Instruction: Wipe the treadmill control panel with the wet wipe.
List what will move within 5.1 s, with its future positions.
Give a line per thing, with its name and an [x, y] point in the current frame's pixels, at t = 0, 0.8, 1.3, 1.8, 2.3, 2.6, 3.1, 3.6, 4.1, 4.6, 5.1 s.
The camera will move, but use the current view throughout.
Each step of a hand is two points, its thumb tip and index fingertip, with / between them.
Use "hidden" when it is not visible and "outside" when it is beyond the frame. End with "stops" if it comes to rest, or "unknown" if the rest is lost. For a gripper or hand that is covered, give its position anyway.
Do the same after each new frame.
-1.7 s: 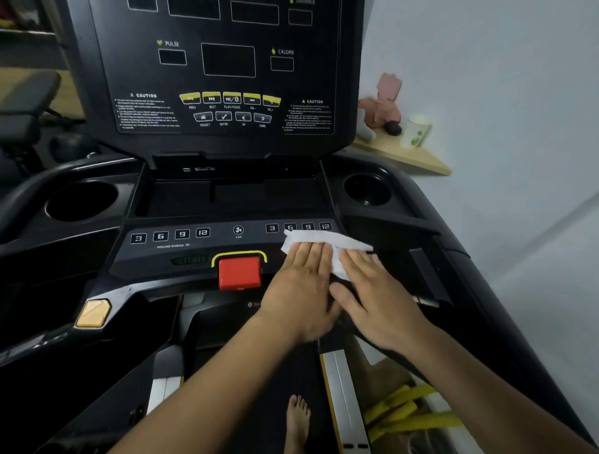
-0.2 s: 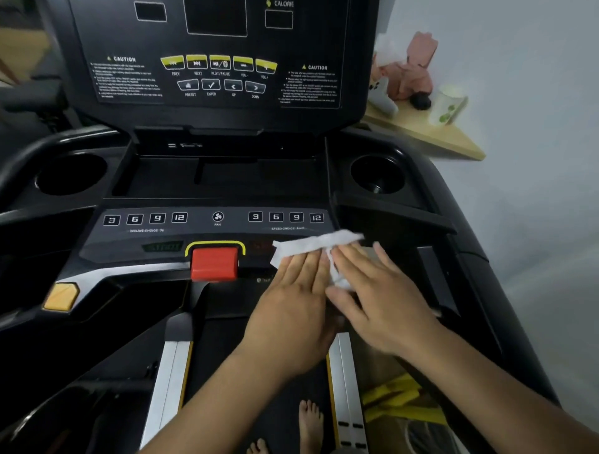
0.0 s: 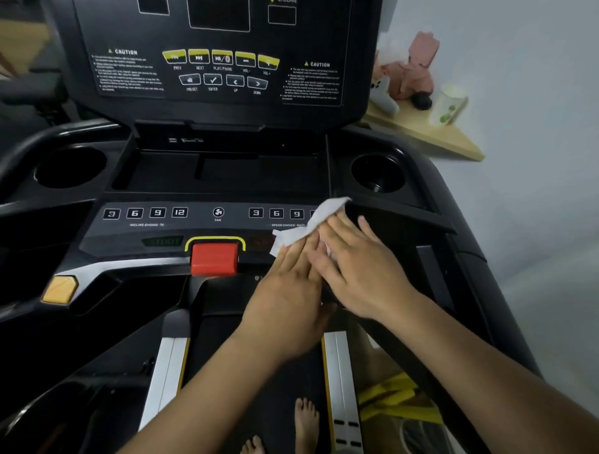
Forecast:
white wet wipe: [314, 229] [311, 234] [316, 254] [315, 251] [307, 237] [308, 248] [299, 238] [299, 238] [298, 244] [297, 233] [299, 237]
left hand: [336, 298]/[327, 239] [316, 293]/[317, 248] [324, 304]/[322, 259] [309, 303]/[312, 252] [299, 294]/[299, 249] [281, 290]/[295, 257] [291, 282]/[305, 229] [289, 287]/[299, 234] [292, 290]/[297, 237] [290, 283]/[300, 226] [273, 262]/[270, 227]
right hand: [313, 250]/[319, 215] [318, 270]/[325, 226] [330, 304]/[334, 267] [315, 312]/[332, 262] [301, 305]/[313, 235] [315, 338]/[322, 261] [305, 292]/[301, 220] [309, 292]/[302, 220] [322, 316]/[304, 241] [319, 287]/[299, 218] [302, 270]/[307, 225]

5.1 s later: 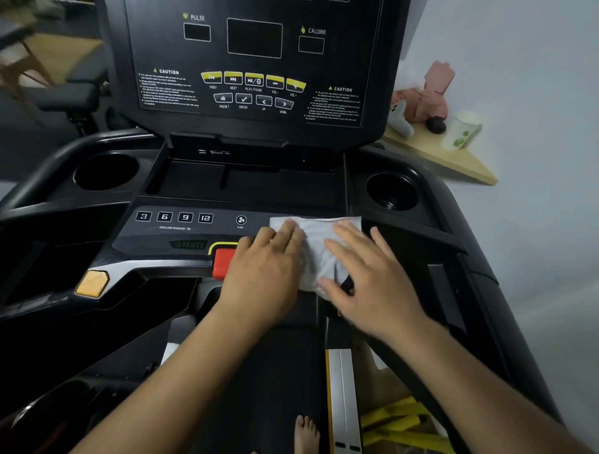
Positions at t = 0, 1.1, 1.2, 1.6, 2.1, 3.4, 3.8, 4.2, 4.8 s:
white wet wipe: [316, 248] [332, 237] [327, 241] [319, 239] [313, 232] [326, 233] [319, 233] [322, 231] [335, 247]
left hand: [290, 271]/[288, 237] [316, 262]/[302, 229] [306, 261]/[299, 248] [313, 286]/[301, 251] [279, 211]/[285, 193] [323, 253]/[311, 266] [313, 254]/[308, 252] [317, 254]/[320, 253] [328, 302]/[336, 262]
right hand: [318, 279]/[324, 237] [361, 229]/[365, 206] [362, 223]/[367, 205] [352, 248]/[349, 242] [340, 234]/[358, 213] [351, 214]/[342, 207] [330, 232]/[328, 231] [334, 246]/[339, 241] [347, 293]/[344, 255]

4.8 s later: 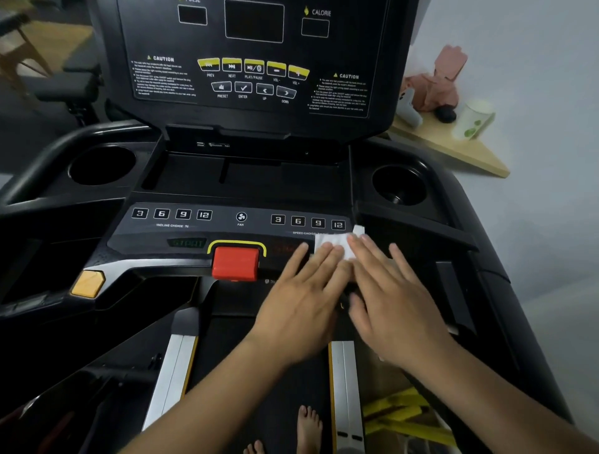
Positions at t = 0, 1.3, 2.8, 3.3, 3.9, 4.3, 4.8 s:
white wet wipe: [340, 245] [348, 274] [296, 214] [295, 238] [281, 203] [268, 206] [243, 216]
left hand: [332, 303]/[341, 260] [350, 351]/[354, 299] [292, 272]/[287, 212] [290, 303]/[290, 237] [292, 261]/[272, 207] [282, 278]/[265, 213] [248, 304]/[247, 227]
right hand: [352, 294]/[349, 254] [371, 346]/[359, 286] [303, 283]/[298, 213] [291, 309]/[295, 240] [269, 255]/[281, 205] [252, 263]/[270, 220] [215, 261]/[253, 223]

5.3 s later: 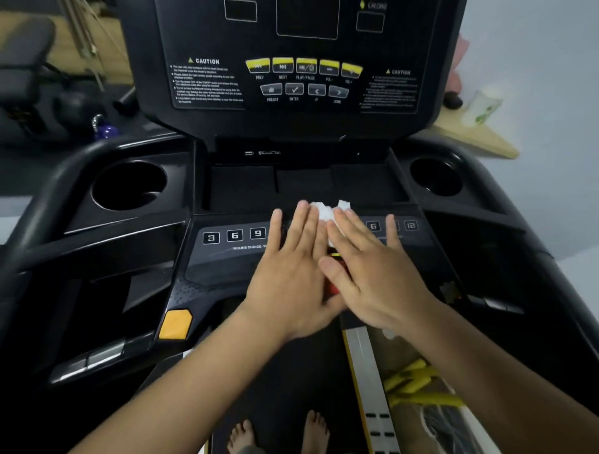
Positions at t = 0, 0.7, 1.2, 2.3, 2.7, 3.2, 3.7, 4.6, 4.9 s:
white wet wipe: [327, 212] [317, 223] [307, 220] [254, 226] [223, 222] [186, 230] [183, 261] [200, 256] [186, 249]
left hand: [354, 286]/[327, 219] [303, 275]/[305, 251] [272, 271]/[293, 240] [271, 272]/[267, 227] [236, 277]/[229, 230] [213, 288]/[190, 230] [187, 287]/[193, 289] [205, 294]/[205, 259] [190, 274]/[186, 239]
right hand: [324, 256]/[326, 218] [316, 264]/[313, 233] [298, 273]/[298, 223] [276, 278]/[261, 226] [237, 284]/[225, 224] [218, 301]/[186, 232] [236, 286]/[193, 269] [248, 303]/[214, 267] [225, 309]/[186, 261]

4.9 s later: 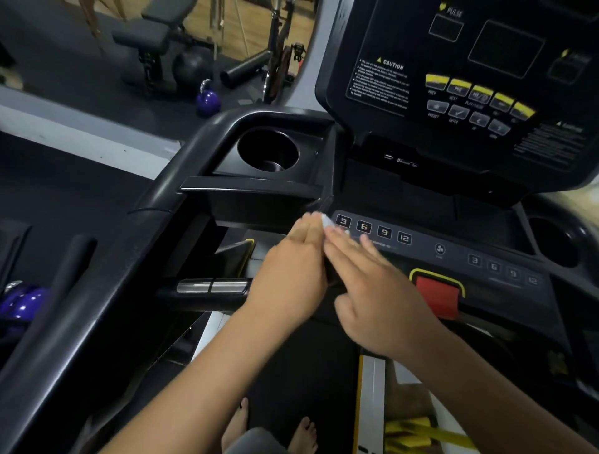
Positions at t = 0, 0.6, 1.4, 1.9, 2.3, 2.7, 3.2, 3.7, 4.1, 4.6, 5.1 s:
white wet wipe: [326, 223] [332, 229] [334, 261] [363, 254] [350, 260] [320, 201] [335, 233] [373, 229] [440, 235] [540, 276] [574, 353]
left hand: [320, 246]/[323, 214] [321, 267]/[329, 216] [340, 315]/[335, 264] [366, 308]/[362, 254] [349, 324]/[344, 266] [344, 251]/[330, 201] [351, 295]/[327, 229] [380, 297]/[382, 233] [430, 303]/[445, 239] [519, 342]/[557, 282] [559, 385]/[559, 369]
right hand: [347, 289]/[322, 233] [349, 295]/[332, 247] [350, 337]/[335, 276] [374, 331]/[364, 269] [364, 350]/[353, 283] [332, 279]/[322, 192] [354, 318]/[344, 242] [376, 293]/[380, 233] [438, 283]/[447, 235] [543, 326]/[552, 273] [576, 411]/[592, 355]

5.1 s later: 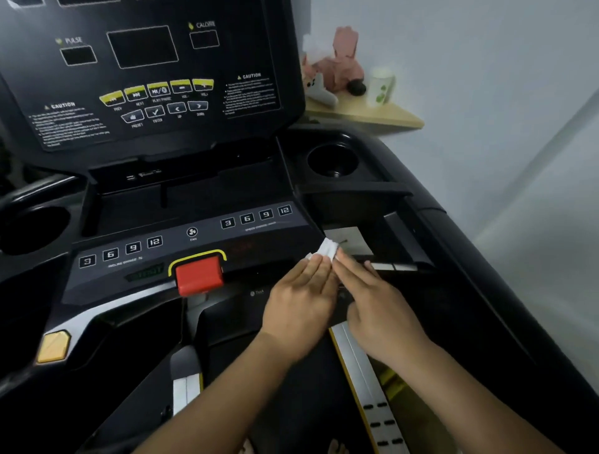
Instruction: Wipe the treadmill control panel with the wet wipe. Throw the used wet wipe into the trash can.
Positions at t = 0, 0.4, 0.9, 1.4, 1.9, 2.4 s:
white wet wipe: [327, 250] [382, 329] outside hidden hidden outside
left hand: [325, 283]/[332, 268] [368, 352]/[393, 337] outside unknown
right hand: [348, 294]/[332, 245] [384, 348]/[382, 318] outside unknown

